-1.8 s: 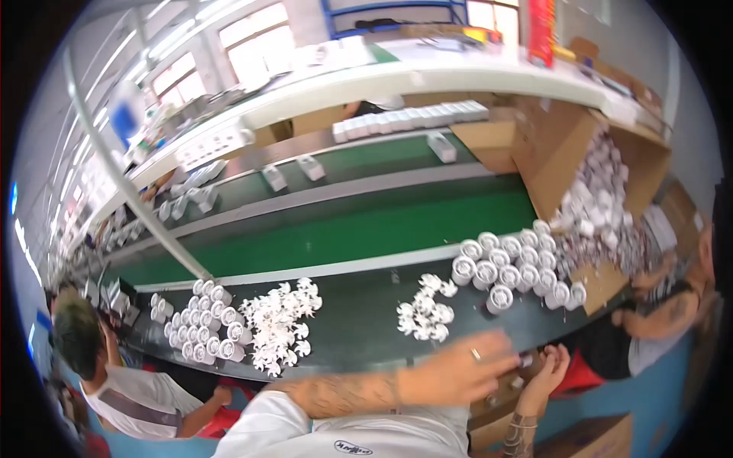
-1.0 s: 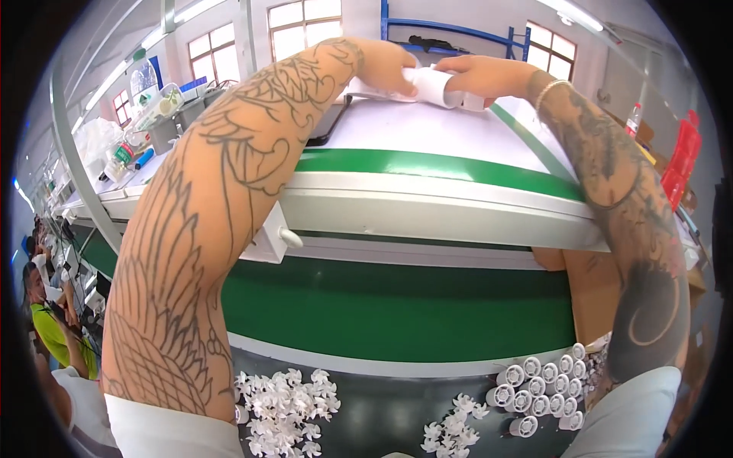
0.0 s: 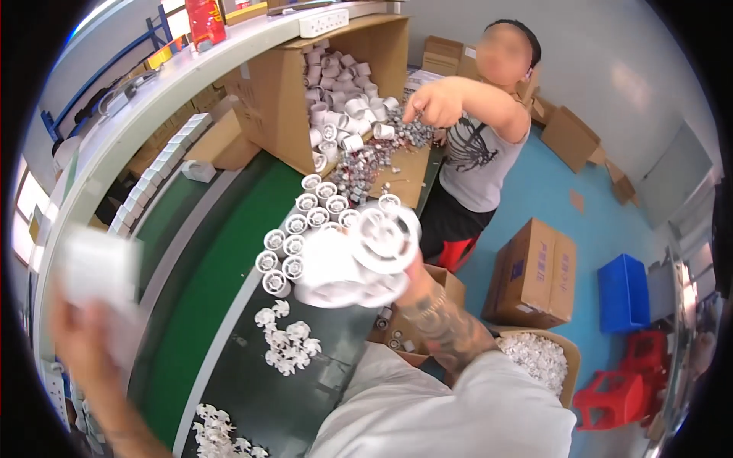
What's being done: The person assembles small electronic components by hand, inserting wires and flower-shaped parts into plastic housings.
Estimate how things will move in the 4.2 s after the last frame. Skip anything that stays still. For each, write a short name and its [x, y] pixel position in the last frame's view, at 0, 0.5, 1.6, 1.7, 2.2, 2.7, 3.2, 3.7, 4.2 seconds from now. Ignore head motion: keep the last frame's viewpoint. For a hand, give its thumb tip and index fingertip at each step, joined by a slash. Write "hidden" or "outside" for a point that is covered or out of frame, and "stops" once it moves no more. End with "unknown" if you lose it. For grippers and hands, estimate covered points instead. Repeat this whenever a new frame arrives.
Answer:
bunch of white plastic housings: [103, 281] [438, 324] hidden hidden hidden hidden hidden hidden hidden
left hand: [99, 291]/[90, 261] [428, 325]/[431, 319] unknown
right hand: [378, 233]/[361, 218] [425, 331]/[417, 333] [165, 423]/[159, 412] outside/[122, 450] unknown

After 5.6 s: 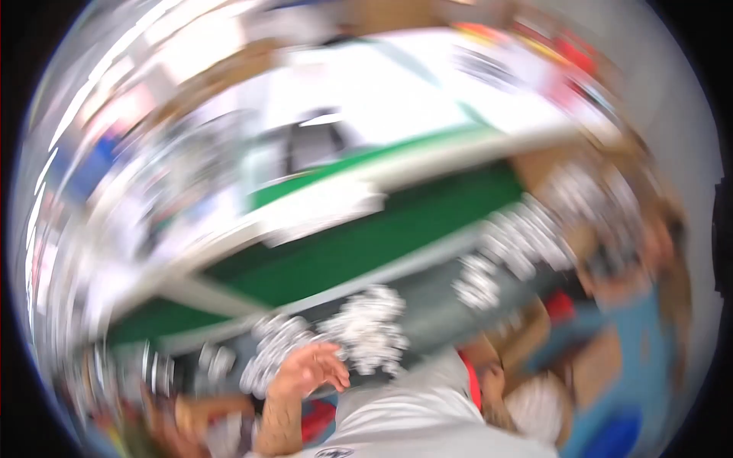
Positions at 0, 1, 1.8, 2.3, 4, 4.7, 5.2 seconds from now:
bunch of white plastic housings: [108, 247] [108, 247] [118, 225] [113, 227] hidden [383, 332] [482, 345]
white cylindrical plastic housing: hidden hidden hidden hidden hidden [483, 311] [529, 330]
left hand: [304, 372]/[334, 349] [111, 253]/[94, 245] [119, 237]/[111, 226] [109, 231]/[104, 226] [247, 394]/[239, 394] [387, 340]/[384, 327] [487, 331]/[485, 327]
right hand: [485, 371]/[484, 366] [466, 327]/[470, 317] [442, 315]/[438, 309] [403, 321]/[404, 319] [112, 343]/[109, 339] [495, 310]/[486, 299] [531, 338]/[529, 326]

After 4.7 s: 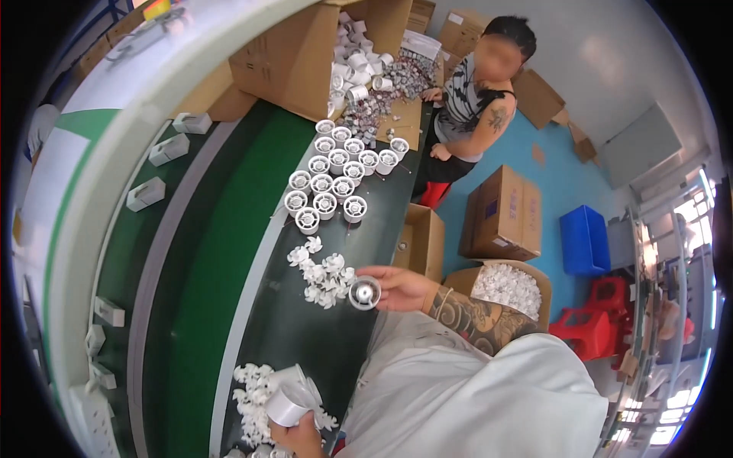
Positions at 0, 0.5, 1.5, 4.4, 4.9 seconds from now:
bunch of white plastic housings: [292, 396] [400, 313] [411, 258] hidden hidden
white cylindrical plastic housing: [365, 292] [433, 252] [436, 256] hidden hidden
left hand: [301, 407]/[286, 396] [387, 310]/[383, 300] [397, 250]/[405, 248] [344, 374]/[347, 358] [344, 373]/[347, 356]
right hand: [377, 282]/[358, 275] [443, 258]/[429, 247] [444, 263]/[439, 259] unknown

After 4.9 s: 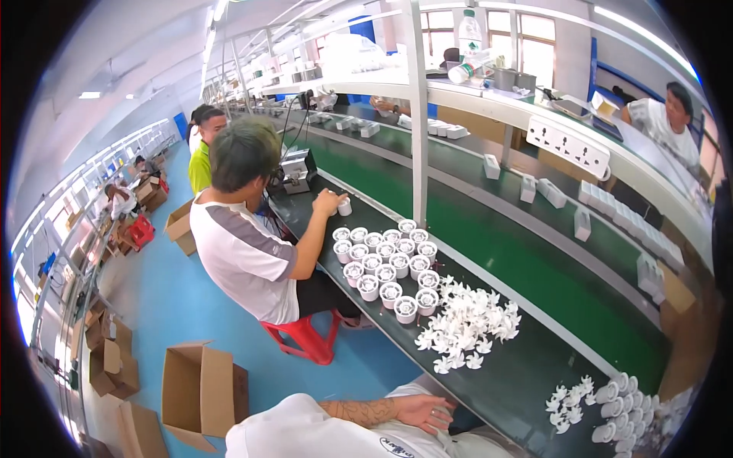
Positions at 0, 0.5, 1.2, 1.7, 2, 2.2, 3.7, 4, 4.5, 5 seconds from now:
white motor housing with wires: [602, 433] [602, 433] [602, 433] [602, 433] [602, 433] [602, 433] hidden hidden hidden [579, 442]
left hand: [441, 397]/[451, 407] [430, 399]/[441, 407] [454, 454]/[464, 451] outside outside [468, 422]/[473, 419] [489, 403]/[501, 391] [496, 396]/[505, 387] [495, 401]/[502, 394] [487, 394]/[497, 387]

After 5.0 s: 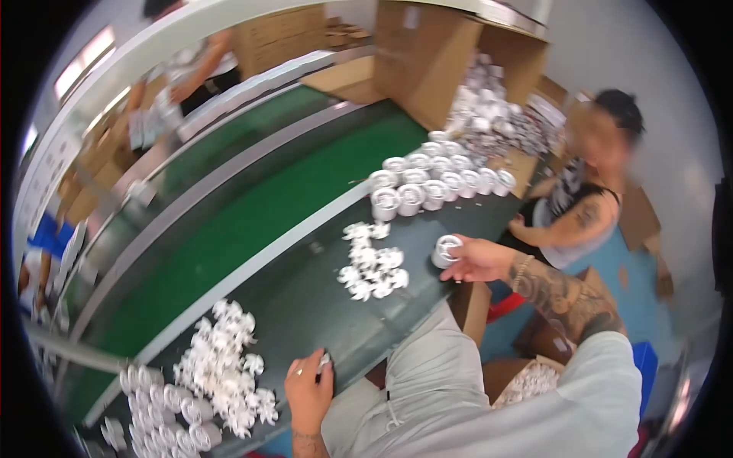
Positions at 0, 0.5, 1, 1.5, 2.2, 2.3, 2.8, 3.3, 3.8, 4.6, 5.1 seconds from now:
white motor housing with wires: [447, 251] [440, 313] [439, 370] [440, 384] [462, 394] [456, 396] [445, 411] [432, 414] [423, 413] [378, 391] [324, 349]
white flower-shaped fan blade: [324, 362] [323, 362] [409, 384] [424, 398] [430, 410] [431, 410] [434, 428] [424, 430] [420, 426] [374, 399] [324, 347]
left hand: [330, 368]/[326, 355] [326, 366]/[322, 352] [402, 392]/[405, 378] [418, 404]/[418, 391] [424, 414]/[421, 404] [425, 415]/[422, 406] [421, 428]/[406, 414] [402, 433]/[392, 411] [394, 436]/[382, 415] [383, 405]/[355, 381] [339, 355]/[315, 340]
right hand: [446, 252]/[438, 246] [449, 319]/[440, 297] [435, 350]/[416, 364] [455, 383]/[429, 372] [449, 395]/[445, 384] [446, 404]/[430, 393] [469, 415]/[439, 401] [443, 444]/[416, 415] [434, 415]/[417, 407] [396, 401]/[369, 382] [334, 339]/[320, 334]

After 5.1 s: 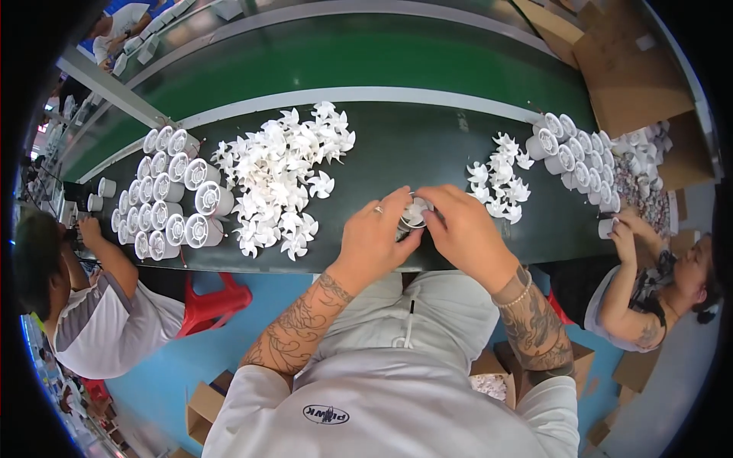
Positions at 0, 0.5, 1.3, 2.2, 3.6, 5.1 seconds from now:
white motor housing with wires: [413, 214] [414, 201] hidden [449, 230] [426, 241] hidden
white motor housing with wires: hidden hidden hidden [567, 228] [567, 228] [492, 244]
left hand: [417, 231]/[410, 199] [426, 209]/[418, 188] [422, 197]/[418, 172] [467, 220]/[473, 194] [425, 239]/[423, 208] [327, 193]/[325, 181]
right hand: [433, 212]/[424, 196] [427, 194]/[427, 190] [418, 190]/[417, 187] [480, 194]/[442, 175] [599, 210]/[603, 189] [477, 259]/[493, 247]

